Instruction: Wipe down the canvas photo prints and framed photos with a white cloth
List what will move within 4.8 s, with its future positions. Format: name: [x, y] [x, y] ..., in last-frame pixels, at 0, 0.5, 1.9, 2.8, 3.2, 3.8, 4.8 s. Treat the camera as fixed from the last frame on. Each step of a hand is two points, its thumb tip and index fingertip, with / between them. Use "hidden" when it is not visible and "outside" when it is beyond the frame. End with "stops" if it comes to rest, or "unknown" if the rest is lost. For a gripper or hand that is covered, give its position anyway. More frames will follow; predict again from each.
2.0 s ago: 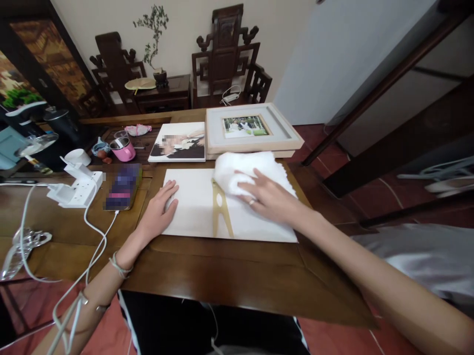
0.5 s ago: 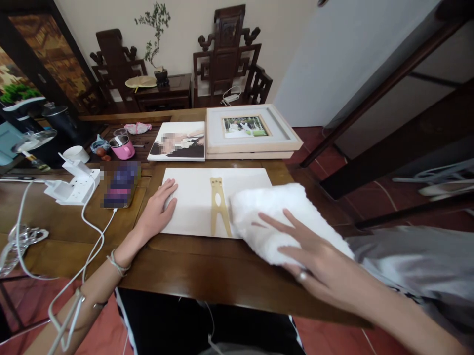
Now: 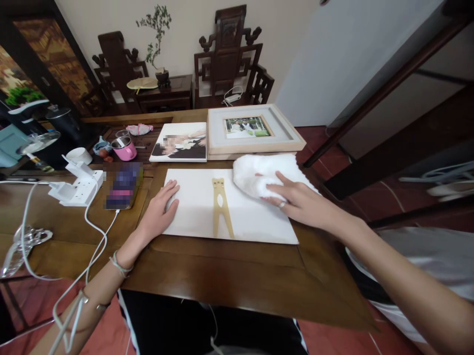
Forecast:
white fluffy cloth: [270, 177] [276, 203] [275, 226] [242, 215] [231, 193] [225, 186] [220, 174]
right hand: [267, 198]/[264, 204] [276, 234]/[268, 240] [278, 256]/[271, 268] [239, 248]/[221, 244] [229, 220]/[215, 222] [217, 217]/[202, 208] [207, 197]/[198, 193]

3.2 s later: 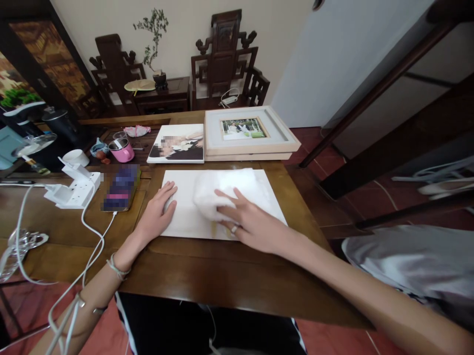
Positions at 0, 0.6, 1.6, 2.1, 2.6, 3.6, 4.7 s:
white fluffy cloth: [228, 193] [223, 187] [218, 175] [216, 221] [212, 171] [211, 181] [187, 171]
left hand: [177, 201]/[180, 189] [177, 202]/[180, 188] [177, 202]/[181, 188] [174, 202]/[181, 188] [176, 202]/[181, 189] [169, 194]/[174, 183] [175, 200]/[184, 194]
right hand: [226, 220]/[213, 222] [215, 218]/[200, 209] [205, 198]/[195, 194] [204, 262]/[188, 249] [196, 189]/[188, 182] [195, 203]/[185, 195] [170, 183]/[167, 186]

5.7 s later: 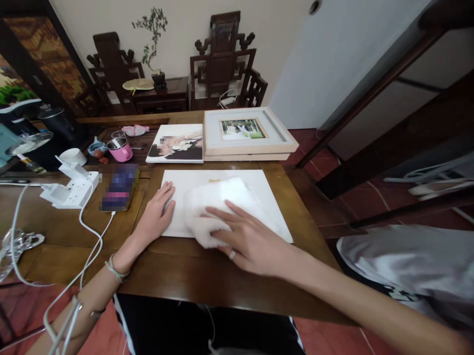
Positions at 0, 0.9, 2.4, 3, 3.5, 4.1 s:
white fluffy cloth: [222, 210] [221, 220] [230, 167] [234, 227] [245, 169] [265, 230]
right hand: [225, 244]/[210, 244] [221, 256]/[204, 252] [219, 183]/[213, 184] [242, 267]/[224, 268] [233, 187]/[225, 187] [269, 264]/[259, 273]

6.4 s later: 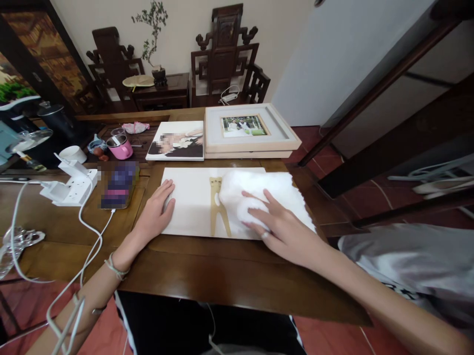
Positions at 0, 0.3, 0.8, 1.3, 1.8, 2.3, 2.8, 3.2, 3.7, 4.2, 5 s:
white fluffy cloth: [262, 199] [240, 175] [222, 217] [228, 167] [215, 192] [218, 173] [211, 204] [212, 205] [191, 195] [209, 193] [217, 165]
left hand: [175, 200]/[178, 186] [175, 200]/[179, 185] [175, 200]/[178, 186] [175, 200]/[179, 185] [175, 200]/[178, 185] [175, 200]/[178, 186] [172, 198]/[177, 186] [172, 199]/[177, 186] [158, 189]/[159, 169] [172, 195]/[179, 187] [174, 200]/[179, 188]
right hand: [253, 223]/[245, 226] [222, 190]/[215, 192] [220, 254]/[205, 252] [213, 181]/[210, 186] [216, 224]/[201, 222] [209, 197]/[199, 195] [200, 240]/[187, 230] [202, 241]/[187, 230] [181, 223]/[168, 217] [214, 226]/[202, 230] [205, 174]/[204, 179]

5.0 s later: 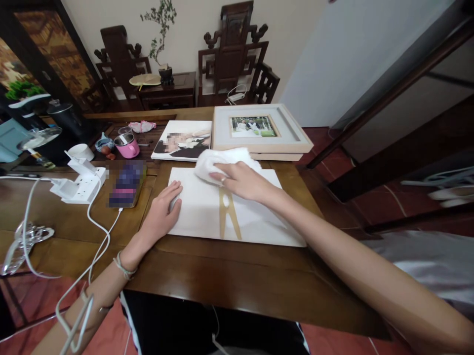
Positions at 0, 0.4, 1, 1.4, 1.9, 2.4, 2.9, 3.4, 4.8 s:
white fluffy cloth: [227, 166] [268, 219] [233, 177] [240, 231] [276, 178] [288, 229] [265, 169] [295, 252] [233, 165]
right hand: [214, 174]/[212, 180] [263, 242]/[255, 247] [220, 193]/[212, 191] [246, 270]/[229, 272] [263, 198]/[257, 201] [289, 258]/[289, 268] [250, 185]/[245, 189] [295, 290]/[300, 306] [218, 176]/[212, 179]

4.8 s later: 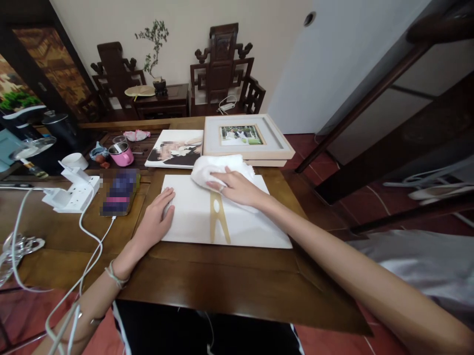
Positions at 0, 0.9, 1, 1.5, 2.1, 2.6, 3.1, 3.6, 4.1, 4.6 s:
white fluffy cloth: [222, 173] [211, 194] [211, 179] [213, 230] [205, 185] [202, 228] [191, 172] [262, 183] [263, 210] [256, 185]
left hand: [174, 206]/[178, 194] [175, 206]/[178, 193] [175, 206]/[178, 193] [173, 206]/[179, 193] [166, 199]/[170, 185] [165, 200]/[173, 189] [174, 205]/[179, 194] [172, 206]/[172, 191] [178, 208]/[178, 192] [177, 209]/[178, 192]
right hand: [208, 183]/[203, 185] [196, 221]/[188, 212] [190, 198]/[186, 191] [193, 270]/[181, 256] [185, 206]/[180, 198] [196, 264]/[185, 259] [173, 187]/[171, 186] [250, 196]/[243, 198] [261, 234]/[253, 236] [247, 199]/[244, 203]

